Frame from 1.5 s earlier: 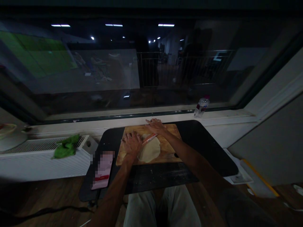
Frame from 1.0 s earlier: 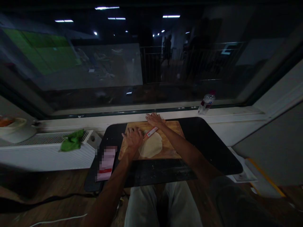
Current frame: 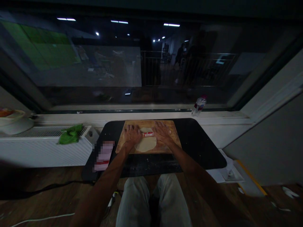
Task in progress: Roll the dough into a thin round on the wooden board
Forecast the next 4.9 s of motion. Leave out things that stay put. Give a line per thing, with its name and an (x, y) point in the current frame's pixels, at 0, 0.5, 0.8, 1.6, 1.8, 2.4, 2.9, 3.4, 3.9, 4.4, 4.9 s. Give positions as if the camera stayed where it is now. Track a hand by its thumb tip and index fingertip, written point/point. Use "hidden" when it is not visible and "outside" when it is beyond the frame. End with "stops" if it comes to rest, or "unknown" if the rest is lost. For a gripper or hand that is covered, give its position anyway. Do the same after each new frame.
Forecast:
wooden rolling pin with red and white label: (147, 134) (146, 131) (147, 129) (147, 134) (147, 138) (157, 129) (162, 126) (150, 137) (150, 136) (150, 142) (150, 143)
left hand: (138, 130)/(137, 127) (137, 121)/(136, 121) (138, 118)/(137, 118) (139, 131)/(140, 128) (139, 138)/(140, 131) (153, 142)/(141, 130) (150, 144)/(149, 131) (138, 132)/(140, 128) (139, 131)/(139, 125) (138, 136)/(140, 132) (137, 141)/(137, 135)
right hand: (152, 127)/(154, 121) (152, 118)/(154, 118) (152, 116)/(153, 119) (153, 128)/(154, 125) (155, 136)/(154, 129) (169, 136)/(167, 130) (173, 135)/(171, 129) (160, 137)/(157, 135) (160, 130)/(160, 125) (161, 139)/(163, 132) (162, 143)/(163, 135)

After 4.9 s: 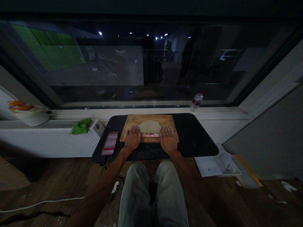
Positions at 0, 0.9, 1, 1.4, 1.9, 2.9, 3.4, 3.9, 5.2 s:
wooden rolling pin with red and white label: (151, 135) (149, 128) (150, 129) (149, 132) (149, 132) (151, 130) (151, 128) (150, 126) (150, 126)
left hand: (139, 132)/(139, 127) (139, 119)/(140, 115) (140, 120)/(141, 115) (140, 122)/(140, 117) (140, 121)/(140, 116) (141, 123)/(140, 118) (143, 120)/(142, 117) (144, 119)/(144, 116) (142, 118)/(141, 119)
right hand: (161, 134)/(162, 128) (157, 119)/(159, 115) (158, 121)/(160, 116) (158, 129)/(161, 125) (157, 129)/(160, 125) (160, 125)/(162, 121) (159, 120)/(161, 116) (159, 116)/(160, 112) (160, 119)/(163, 115)

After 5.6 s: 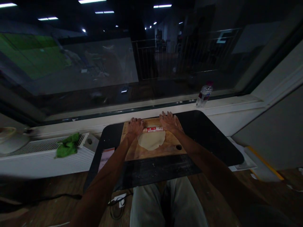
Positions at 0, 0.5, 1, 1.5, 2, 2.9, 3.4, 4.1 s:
wooden rolling pin with red and white label: (151, 129) (151, 133) (152, 141) (152, 148) (151, 138) (148, 133) (152, 136) (157, 143)
left hand: (142, 122)/(141, 122) (141, 130)/(141, 125) (142, 141)/(137, 136) (141, 150)/(138, 145) (136, 137)/(132, 129) (136, 126)/(137, 125) (142, 137)/(139, 130) (146, 140)/(145, 134)
right hand: (160, 116)/(162, 112) (161, 125)/(162, 120) (163, 141)/(165, 131) (164, 149)/(162, 138) (159, 133)/(157, 128) (151, 121)/(154, 115) (156, 125)/(157, 119) (171, 139)/(172, 132)

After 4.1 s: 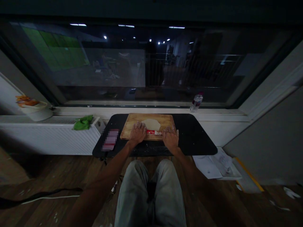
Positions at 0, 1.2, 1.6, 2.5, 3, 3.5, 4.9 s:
wooden rolling pin with red and white label: (153, 132) (152, 125) (153, 127) (147, 132) (147, 131) stops
left hand: (145, 128)/(144, 125) (145, 114)/(145, 112) (146, 115)/(144, 114) (139, 129)/(140, 125) (138, 127)/(138, 122) (138, 120)/(136, 117) (139, 125)/(137, 121)
right hand: (164, 130)/(166, 126) (159, 114)/(161, 112) (158, 121)/(161, 116) (154, 133)/(155, 127) (153, 125)/(153, 121) (150, 117)/(152, 113) (151, 121)/(152, 117)

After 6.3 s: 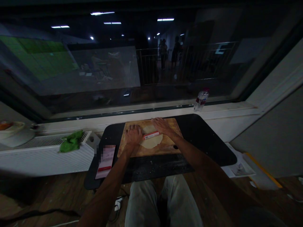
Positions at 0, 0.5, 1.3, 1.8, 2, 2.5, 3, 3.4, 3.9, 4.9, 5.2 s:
wooden rolling pin with red and white label: (150, 136) (150, 135) (148, 143) (165, 120) (163, 116) (157, 119) (156, 117) (154, 117) (157, 117) (150, 121) (155, 119)
left hand: (139, 128)/(138, 127) (140, 130)/(138, 129) (142, 144)/(141, 136) (138, 136)/(139, 135) unknown
right hand: (152, 121)/(151, 120) (152, 121)/(152, 118) (161, 146)/(155, 138) (170, 131)/(168, 124) (165, 130)/(164, 125) (161, 132)/(160, 126) (160, 127)/(158, 124) (158, 127)/(155, 124) (159, 127)/(159, 123) (158, 131)/(155, 126) (158, 129)/(157, 124)

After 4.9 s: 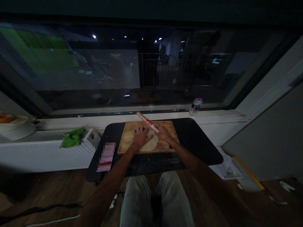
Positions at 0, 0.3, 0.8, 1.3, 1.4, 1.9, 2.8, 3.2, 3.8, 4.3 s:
wooden rolling pin with red and white label: (149, 123) (154, 121) (151, 124) (152, 119) (153, 119) (153, 119) (155, 121) (154, 121) (156, 120) (158, 122)
flat round of pale dough: (148, 141) (148, 140) (148, 141) (147, 135) (146, 136) (147, 136) (151, 139) (151, 140) (150, 140) (155, 141)
left hand: (152, 135)/(148, 131) (151, 133)/(144, 132) (151, 148)/(151, 136) (153, 143)/(149, 132) (152, 144)/(149, 132) (152, 143)/(150, 133) (154, 131)/(155, 129) (154, 131)/(155, 130) (156, 134)/(157, 132) (158, 137)/(155, 131)
right hand: (156, 133)/(153, 128) (156, 130)/(155, 126) (156, 135)/(154, 128) (155, 128)/(153, 124) (156, 129)/(154, 125) (155, 128)/(154, 124) (158, 130)/(158, 127) (155, 130)/(156, 125) (154, 129)/(155, 125) (160, 128)/(160, 128)

